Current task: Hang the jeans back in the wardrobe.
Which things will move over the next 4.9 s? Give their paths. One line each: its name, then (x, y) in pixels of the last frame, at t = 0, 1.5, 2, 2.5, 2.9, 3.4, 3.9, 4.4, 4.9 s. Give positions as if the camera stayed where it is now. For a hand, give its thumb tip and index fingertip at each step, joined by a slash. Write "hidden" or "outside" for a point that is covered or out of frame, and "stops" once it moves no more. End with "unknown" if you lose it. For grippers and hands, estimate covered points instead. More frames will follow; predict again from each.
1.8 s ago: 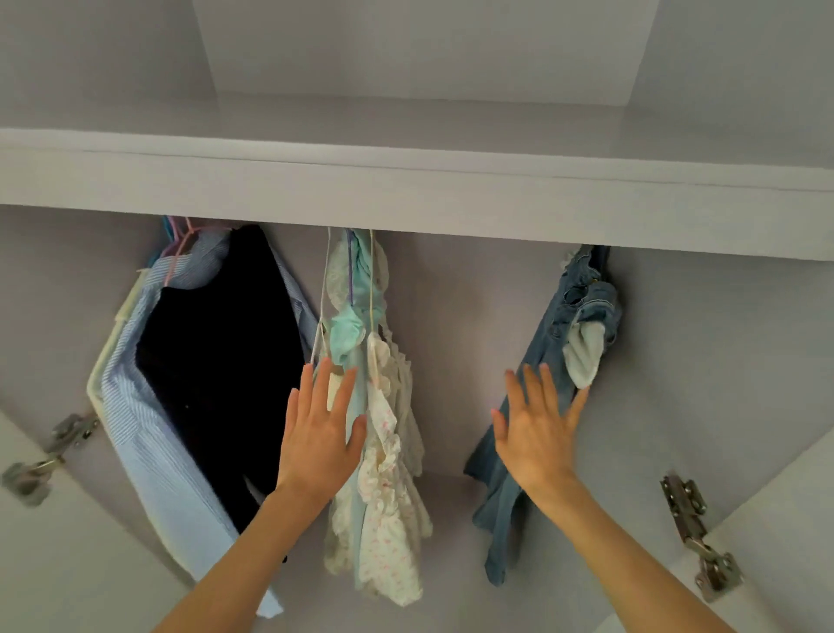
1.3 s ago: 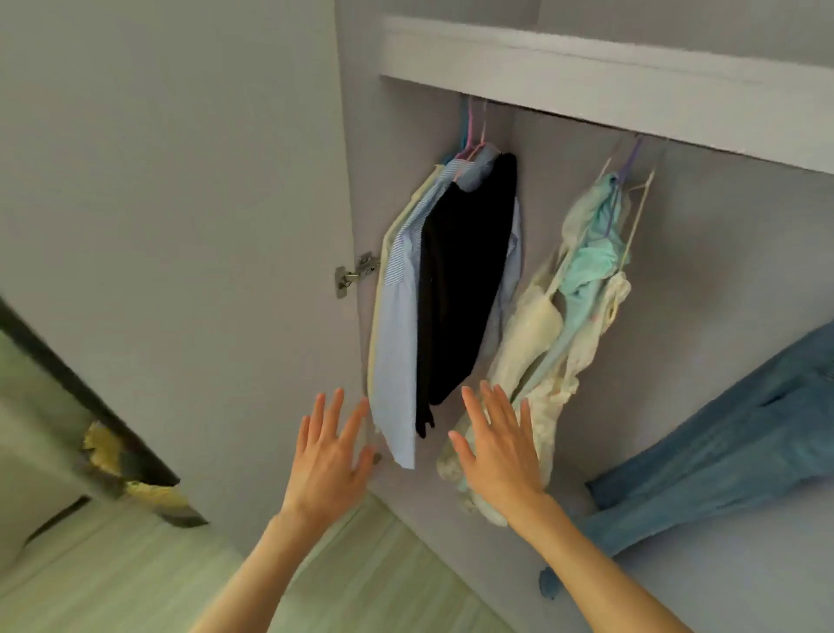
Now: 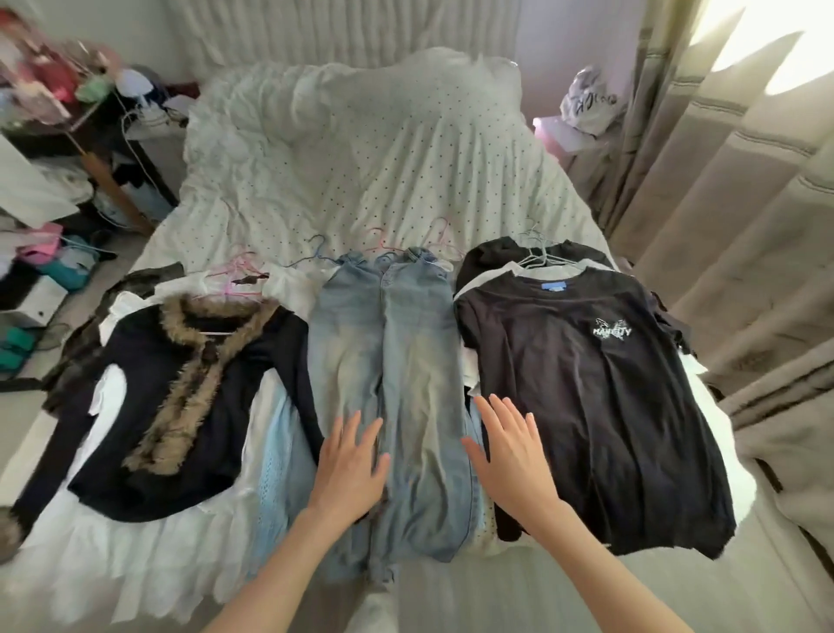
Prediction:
faded light blue jeans: (387, 392) (384, 300) (380, 285) (437, 290) (799, 519) hidden hidden hidden hidden
left hand: (388, 443)/(377, 408) (350, 253)/(342, 262) (349, 226)/(344, 230) (462, 178)/(465, 173) outside unknown
right hand: (465, 431)/(478, 386) (423, 257)/(439, 260) (437, 237)/(443, 241) (595, 244)/(617, 262) outside unknown

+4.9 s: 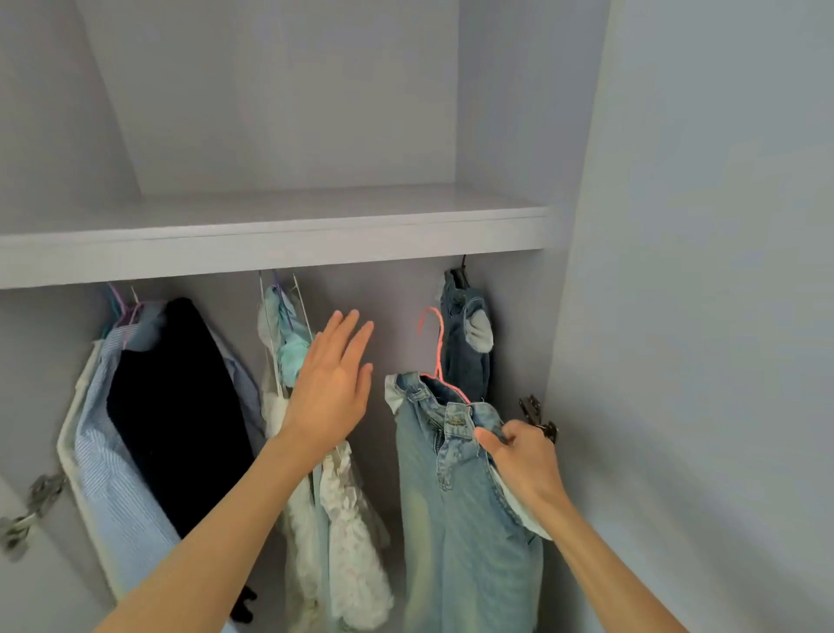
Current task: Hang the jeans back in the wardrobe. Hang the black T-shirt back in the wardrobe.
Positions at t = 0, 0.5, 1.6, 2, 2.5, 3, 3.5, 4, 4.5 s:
faded light blue jeans: (467, 529) (430, 406) (434, 401) (426, 538) stops
left hand: (364, 360)/(363, 324) (337, 263)/(317, 219) (330, 266)/(316, 221) (315, 413)/(295, 376) outside unknown
right hand: (477, 425)/(507, 451) (447, 321)/(454, 335) (457, 322)/(466, 324) (370, 394)/(378, 365) outside unknown

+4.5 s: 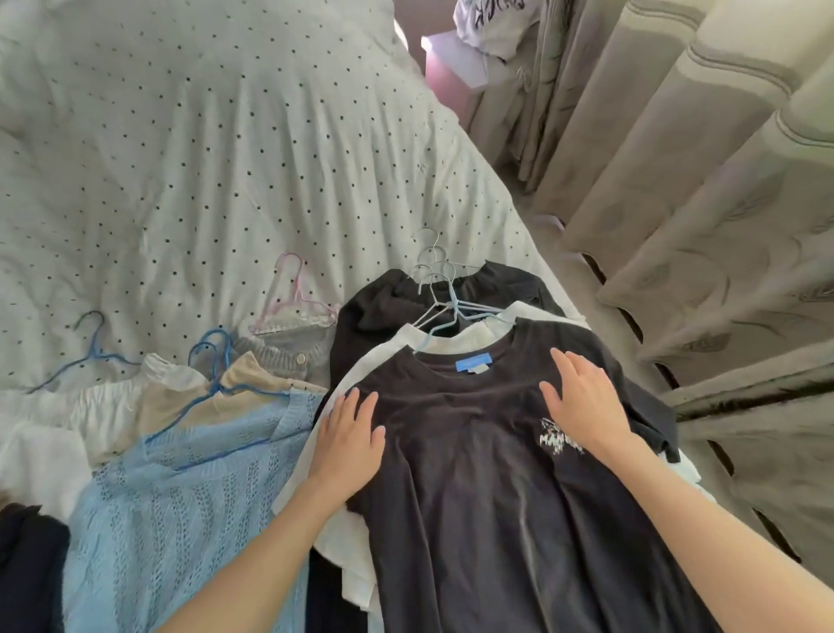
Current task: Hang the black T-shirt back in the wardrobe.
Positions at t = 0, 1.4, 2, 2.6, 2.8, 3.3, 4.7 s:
black printed T-shirt: (508, 509) (579, 578) outside hidden hidden hidden hidden
left hand: (379, 419)/(371, 383) (494, 377)/(501, 365) unknown
right hand: (544, 382)/(557, 347) (803, 431)/(804, 407) unknown

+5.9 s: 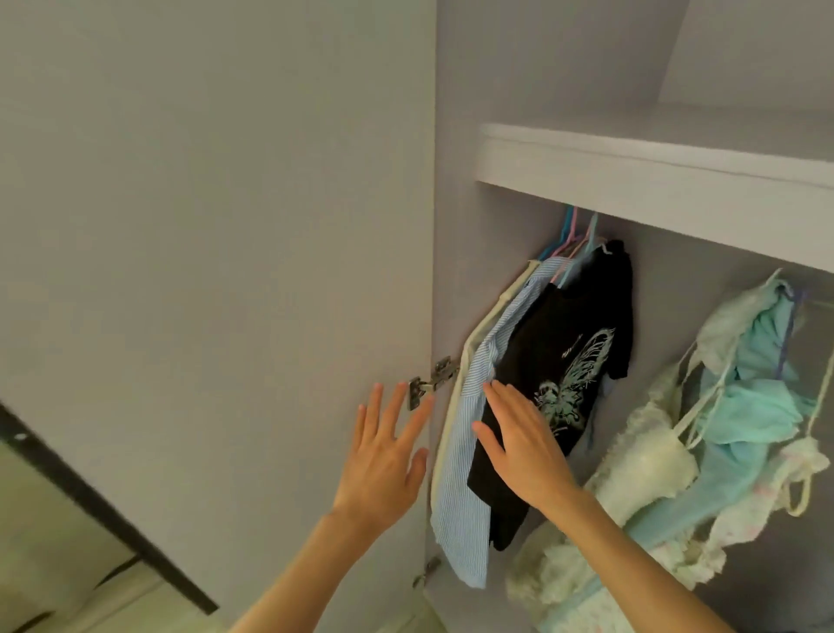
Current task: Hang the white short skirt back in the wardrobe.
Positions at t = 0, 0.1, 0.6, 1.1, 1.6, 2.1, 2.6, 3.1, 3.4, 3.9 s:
left hand: (420, 447)/(422, 395) (378, 499)/(380, 445) outside unknown
right hand: (475, 421)/(485, 380) (443, 468)/(446, 411) outside unknown

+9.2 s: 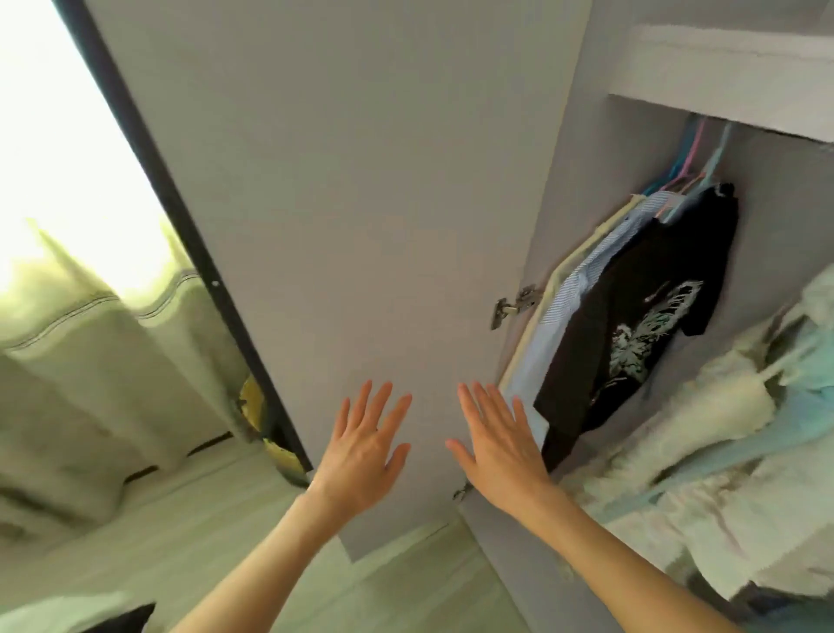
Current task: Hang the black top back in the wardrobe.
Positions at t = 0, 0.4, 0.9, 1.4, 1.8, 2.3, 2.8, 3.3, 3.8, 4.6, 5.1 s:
black long-sleeved top: (124, 621) (124, 621) (124, 621) (124, 621) (124, 621) (124, 621) outside outside outside outside outside
left hand: (404, 445)/(401, 404) outside outside unknown
right hand: (447, 429)/(465, 373) (201, 584)/(185, 507) outside unknown

